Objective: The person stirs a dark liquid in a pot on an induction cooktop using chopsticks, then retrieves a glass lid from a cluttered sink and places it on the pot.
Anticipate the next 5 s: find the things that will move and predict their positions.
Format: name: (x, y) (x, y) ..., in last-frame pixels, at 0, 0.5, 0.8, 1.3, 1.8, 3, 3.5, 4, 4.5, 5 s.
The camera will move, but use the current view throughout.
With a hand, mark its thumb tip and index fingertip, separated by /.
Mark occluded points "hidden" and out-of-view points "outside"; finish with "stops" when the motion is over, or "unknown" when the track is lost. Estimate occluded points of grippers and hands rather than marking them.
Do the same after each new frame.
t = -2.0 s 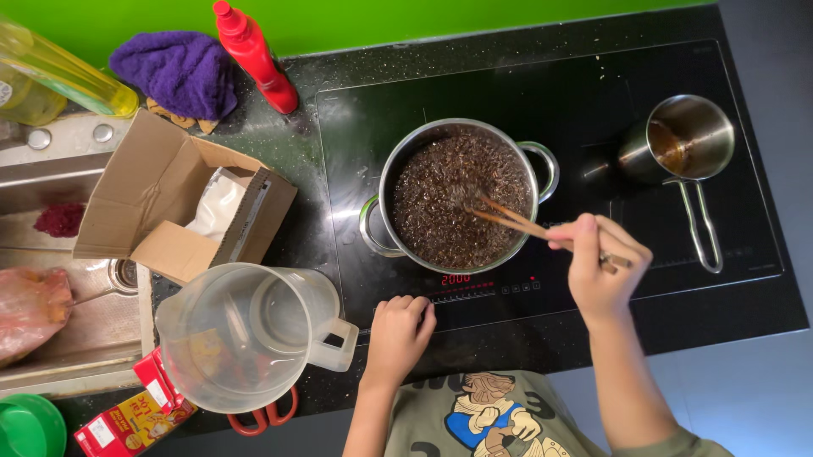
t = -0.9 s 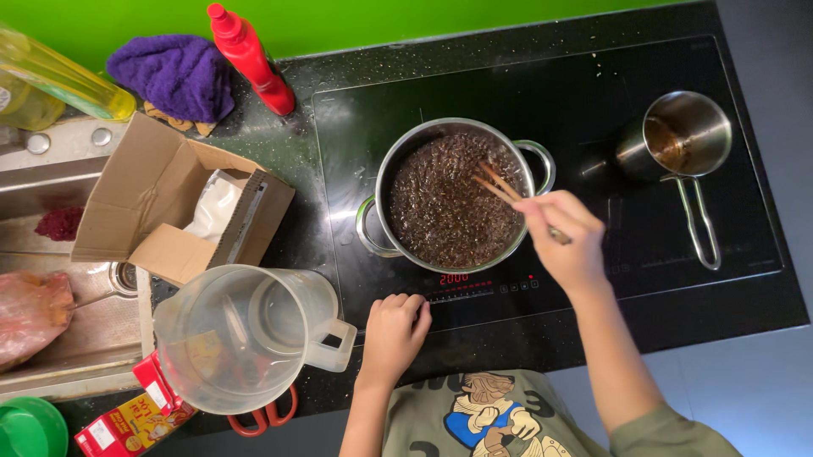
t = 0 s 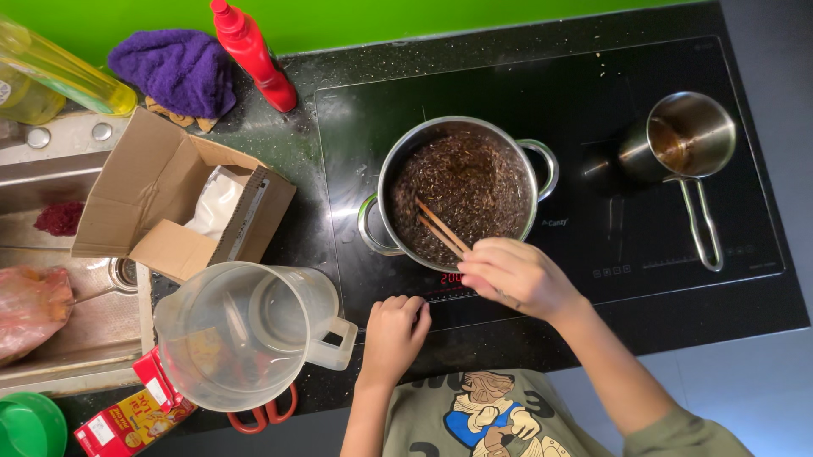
pair of wooden chopsticks: (462, 253) (561, 258) (533, 221) (486, 209) (475, 252) (488, 208) (467, 260) (560, 246) (496, 212) (464, 246)
right hand: (467, 282)/(465, 265) (576, 265)/(563, 268) (537, 220)/(529, 221) (488, 217)/(480, 207) (485, 287)/(481, 263) (486, 224)/(481, 210) (478, 305)/(479, 280) (582, 239)/(568, 243) (494, 223)/(488, 210) (469, 275)/(464, 254)

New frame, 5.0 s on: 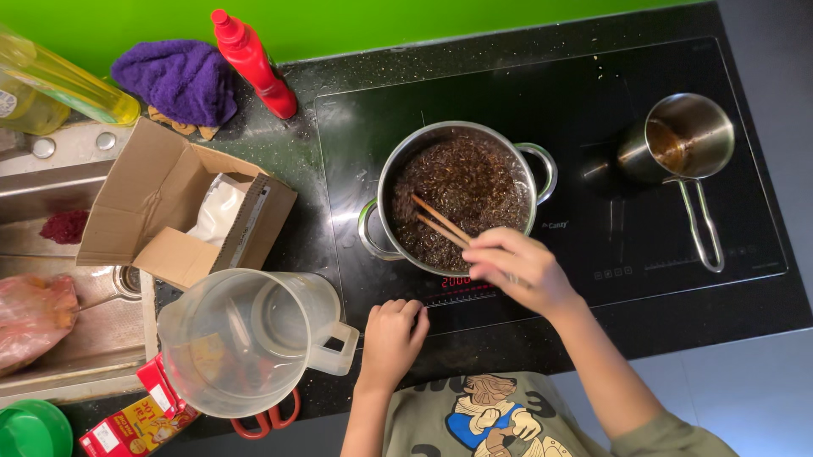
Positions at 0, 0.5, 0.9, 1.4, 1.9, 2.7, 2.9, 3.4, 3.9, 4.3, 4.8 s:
pair of wooden chopsticks: (466, 242) (542, 255) (535, 231) (480, 225) (503, 258) (513, 256) (518, 243) (514, 251) (524, 240) (468, 207) (517, 255)
right hand: (473, 271)/(467, 251) (559, 284)/(552, 272) (533, 229)/(528, 230) (479, 233)/(475, 223) (511, 295)/(506, 274) (517, 255)/(510, 252) (526, 242)/(518, 239) (513, 261)/(505, 250) (514, 252)/(513, 240) (456, 213)/(454, 189) (503, 260)/(501, 259)

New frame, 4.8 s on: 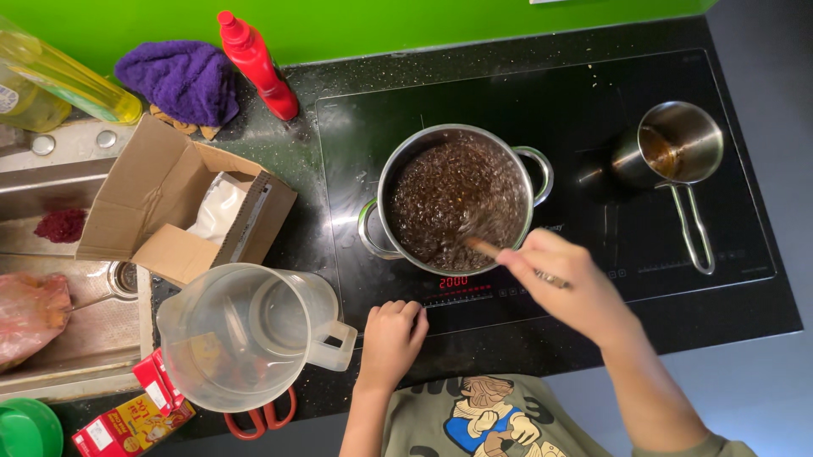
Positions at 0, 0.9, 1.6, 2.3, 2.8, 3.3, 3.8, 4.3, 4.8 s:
pair of wooden chopsticks: (517, 263) (497, 280) (511, 259) (519, 252) (488, 273) (497, 222) (506, 265) (524, 264) (525, 266)
left hand: (423, 312)/(415, 319) (430, 323)/(421, 331) (404, 322)/(399, 306) (382, 276)/(360, 244) (379, 276)/(363, 243) (380, 276)/(366, 245) (386, 272)/(363, 243) (388, 262)/(365, 236) (388, 256)/(366, 230)
right hand: (504, 267)/(501, 267) (488, 286)/(488, 274) (503, 256)/(503, 248) (507, 257)/(502, 248) (481, 277)/(474, 269) (483, 225)/(479, 219) (498, 261)/(492, 263) (521, 256)/(514, 258) (521, 255)/(518, 258)

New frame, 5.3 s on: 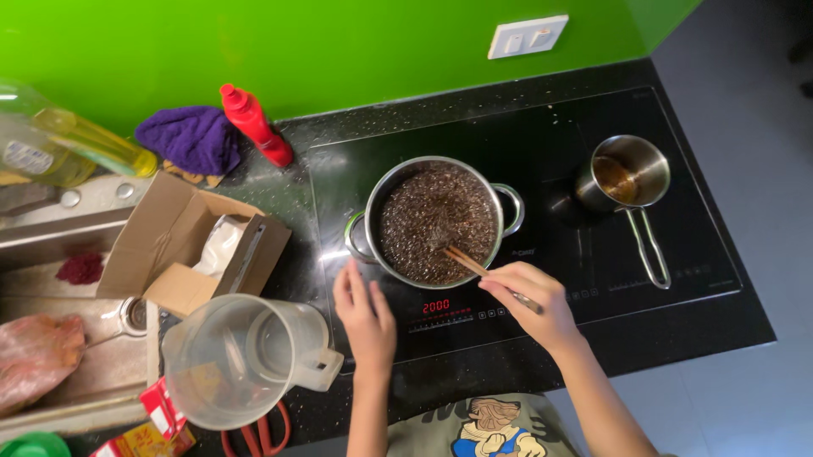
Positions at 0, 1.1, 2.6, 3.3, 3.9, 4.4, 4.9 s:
pair of wooden chopsticks: (493, 279) (494, 243) (438, 221) (483, 218) (479, 265) (437, 246) (469, 256)
left hand: (375, 284)/(351, 260) (388, 301)/(381, 281) (397, 308)/(395, 291) (398, 309)/(396, 293) (397, 311)/(396, 295) (403, 314)/(402, 298) (404, 316)/(403, 299)
right hand: (485, 292)/(482, 281) (486, 238)/(480, 238) (427, 222)/(422, 216) (473, 212)/(471, 217) (473, 264)/(470, 266) (433, 254)/(428, 248) (469, 256)/(461, 255)

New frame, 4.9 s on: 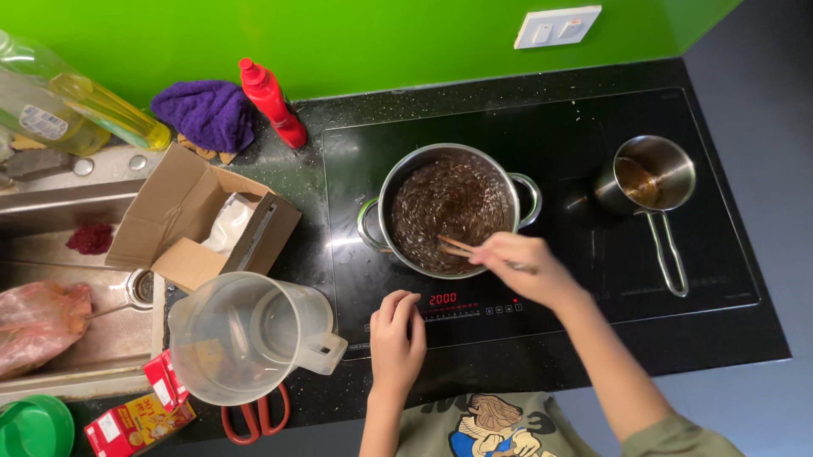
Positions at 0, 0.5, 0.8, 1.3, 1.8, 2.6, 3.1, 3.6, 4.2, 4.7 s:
pair of wooden chopsticks: (486, 256) (518, 237) (547, 235) (503, 266) (498, 257) (522, 252) (525, 246) (511, 260) (544, 255) (533, 257)
right hand: (487, 256)/(478, 255) (518, 231)/(512, 234) (553, 225)/(547, 229) (498, 264)/(494, 260) (500, 263)/(493, 257) (521, 252)/(516, 251) (522, 252)/(521, 245) (510, 262)/(504, 257) (553, 253)/(547, 255) (540, 249)/(533, 255)

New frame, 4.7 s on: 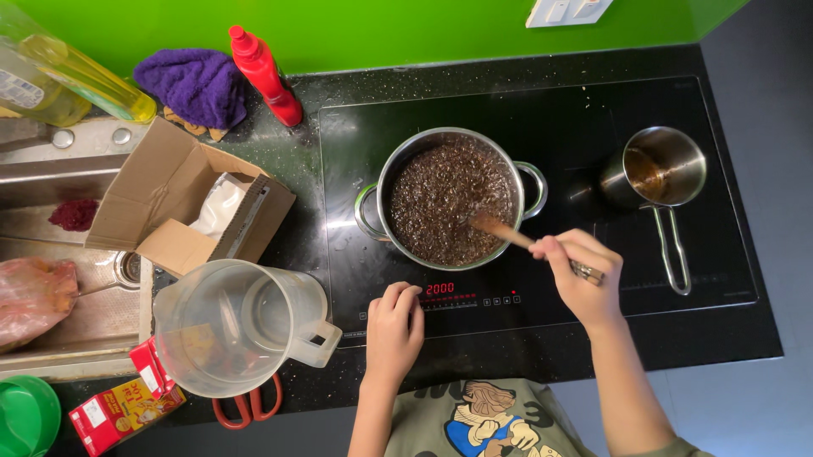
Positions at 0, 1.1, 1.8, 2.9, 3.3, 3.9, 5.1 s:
pair of wooden chopsticks: (537, 248) (443, 242) (533, 242) (516, 248) (453, 269) (499, 215) (490, 250)
right hand: (545, 240)/(538, 245) (444, 260)/(440, 247) (531, 242)/(524, 239) (509, 254)/(509, 244) (453, 288)/(453, 275) (494, 226)/(490, 216) (479, 282)/(490, 255)

